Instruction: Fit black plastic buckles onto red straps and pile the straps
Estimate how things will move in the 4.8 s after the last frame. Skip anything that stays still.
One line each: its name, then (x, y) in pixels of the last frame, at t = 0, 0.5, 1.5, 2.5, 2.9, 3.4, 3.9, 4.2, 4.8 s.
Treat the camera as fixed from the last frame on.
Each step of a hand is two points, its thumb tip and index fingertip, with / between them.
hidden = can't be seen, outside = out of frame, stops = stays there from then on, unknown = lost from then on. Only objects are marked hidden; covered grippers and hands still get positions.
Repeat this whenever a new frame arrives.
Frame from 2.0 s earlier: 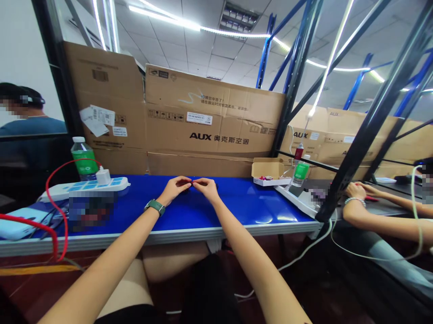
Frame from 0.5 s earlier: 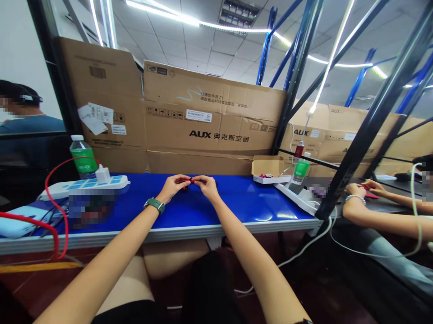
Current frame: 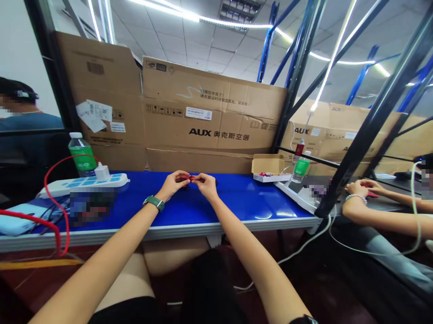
red strap: (190, 178) (189, 181) (190, 180) (188, 179) (190, 174) (186, 178) (185, 184) (183, 186) (191, 189)
black plastic buckle: hidden hidden (195, 179) (194, 179) (192, 175) (188, 179) (189, 185) (189, 188) (188, 189)
left hand: (191, 182)/(189, 176) (190, 182)/(189, 180) (189, 178)/(188, 178) (186, 177)/(185, 179) (189, 181)/(190, 176) (184, 177)/(184, 177) (183, 183)/(185, 183) (184, 187)/(187, 183) (184, 190)/(189, 184)
right hand: (192, 180)/(192, 181) (191, 182)/(187, 182) (192, 182)/(194, 175) (192, 183)/(192, 174) (196, 176)/(195, 174) (191, 180)/(192, 180) (193, 187)/(190, 185) (195, 187)/(195, 183) (198, 188)/(191, 183)

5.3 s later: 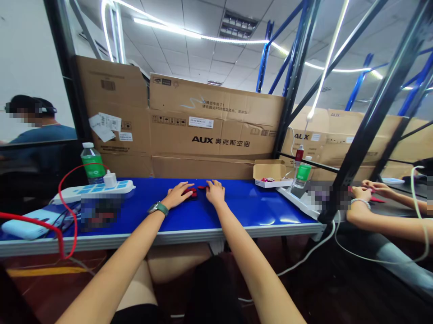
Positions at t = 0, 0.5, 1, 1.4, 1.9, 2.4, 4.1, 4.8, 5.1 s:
red strap: (215, 188) (215, 188) (215, 188) (211, 188) (210, 190) (207, 190) (206, 191) hidden hidden
left hand: (190, 192)/(193, 186) (194, 196)/(198, 189) (181, 185)/(183, 181) (182, 190)/(184, 186) (181, 192)/(185, 188) (185, 193)/(186, 189) (180, 195)/(188, 188) (181, 195)/(188, 193) (185, 192)/(188, 191)
right hand: (209, 189)/(206, 183) (209, 186)/(205, 184) (209, 190)/(208, 188) (214, 191)/(214, 188) (210, 191)/(210, 190) (211, 192)/(212, 190) (211, 193)/(212, 188) (189, 190)/(190, 188) (192, 191)/(189, 189)

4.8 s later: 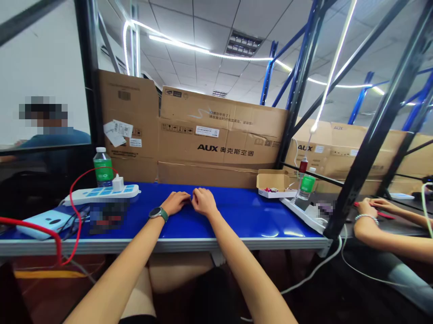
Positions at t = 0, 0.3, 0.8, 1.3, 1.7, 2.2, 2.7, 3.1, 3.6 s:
left hand: (185, 201)/(192, 200) (190, 199)/(192, 197) (190, 202)/(194, 196) (190, 202)/(193, 198) (189, 199)/(193, 196) (193, 201)/(193, 196) (192, 203)/(193, 197) (190, 196)/(194, 192) (182, 189)/(184, 188)
right hand: (193, 196)/(194, 194) (196, 197)/(193, 195) (198, 196)/(196, 196) (197, 196)/(197, 198) (197, 195)/(196, 197) (199, 196)/(197, 196) (204, 194)/(200, 194) (191, 199)/(193, 195) (191, 202)/(193, 197)

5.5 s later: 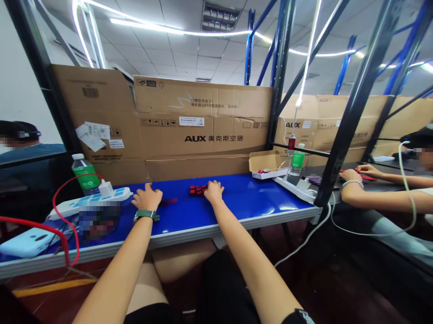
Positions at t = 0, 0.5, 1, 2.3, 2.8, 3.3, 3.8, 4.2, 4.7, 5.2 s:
red strap: (166, 202) (147, 182) hidden (177, 191) (178, 194) (173, 190) (158, 195) stops
red strap: (198, 192) (198, 192) (190, 192) (192, 188) (193, 186) (189, 188) (187, 190) (187, 192) (189, 191) (187, 189)
black plastic buckle: (195, 192) (195, 192) hidden hidden hidden hidden (189, 188) (187, 189) (185, 192) (183, 189)
left hand: (158, 191)/(150, 187) (150, 182)/(147, 180) (168, 193)/(164, 188) (169, 199)/(166, 197) (178, 196)/(173, 190) (176, 193)/(176, 194) (187, 195)/(192, 183) (187, 196)/(191, 190) (191, 198)/(191, 190) (188, 194)/(187, 187)
right hand: (209, 189)/(208, 186) (208, 185)/(206, 182) (192, 196)/(189, 196) (192, 191)/(193, 186) (194, 189)/(194, 184) (196, 187)/(195, 183) (193, 189)/(191, 186) (190, 191)/(192, 192) (192, 190)/(192, 191) (191, 185)/(194, 191)

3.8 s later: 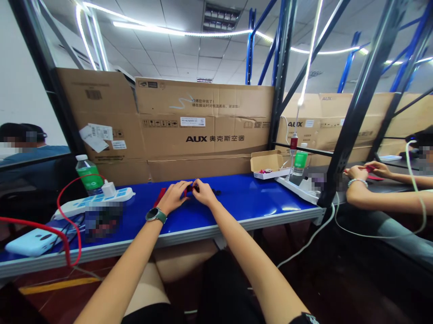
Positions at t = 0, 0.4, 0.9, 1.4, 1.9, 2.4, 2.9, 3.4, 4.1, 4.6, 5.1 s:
red strap: (189, 190) (189, 193) (190, 191) (189, 189) (191, 191) (189, 191) (188, 186) (187, 187) (182, 184) (160, 186) (162, 191)
left hand: (188, 195)/(193, 183) (189, 196)/(193, 190) (192, 199)/(193, 190) (189, 194)/(189, 187) (189, 195)/(188, 189) (190, 195)/(189, 188) (184, 187)/(185, 186) (187, 189)/(187, 188) (176, 182)/(175, 183) (141, 185)/(141, 184) (163, 177)/(164, 178)
right hand: (195, 190)/(192, 187) (192, 191)/(193, 192) (194, 190)/(194, 191) (193, 185)/(196, 191) (201, 177)/(201, 185) (189, 198)/(190, 188) (194, 193)/(195, 191) (192, 190)/(193, 191) (189, 193)/(191, 190) (194, 194)/(194, 191) (198, 190)/(199, 187)

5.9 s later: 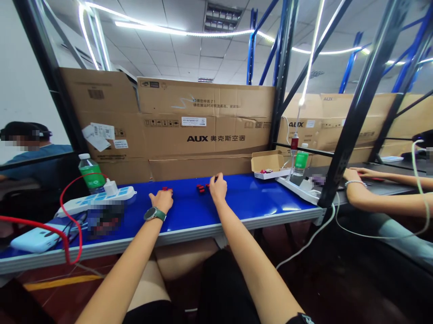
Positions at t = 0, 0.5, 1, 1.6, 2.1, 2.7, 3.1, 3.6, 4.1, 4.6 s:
red strap: (169, 192) (166, 191) (161, 196) (161, 196) (161, 196) (161, 196) (161, 196) (161, 196) (161, 196) hidden
red strap: (202, 188) (202, 188) (198, 188) (193, 187) (190, 191) (189, 193) (190, 191) (193, 192) (186, 191) (173, 186)
black plastic buckle: (216, 178) (225, 182) (223, 187) stops
black plastic buckle: (205, 189) (205, 189) (199, 189) (190, 189) (188, 191) (186, 194) (186, 193) (188, 192) stops
left hand: (172, 196)/(175, 194) (174, 194)/(172, 192) (184, 194)/(189, 191) (188, 197)/(192, 188) (186, 196)/(191, 194) (191, 197)/(191, 193) (190, 197)/(190, 191) (190, 197)/(188, 192) (187, 192)/(187, 191) (163, 181)/(162, 179)
right hand: (215, 177)/(215, 177) (226, 180)/(225, 182) (196, 192)/(195, 186) (197, 189)/(192, 185) (192, 190)/(195, 191) (194, 190)/(193, 192) (195, 188)/(194, 191) (204, 183)/(199, 183) (185, 198)/(191, 193) (192, 197)/(190, 194)

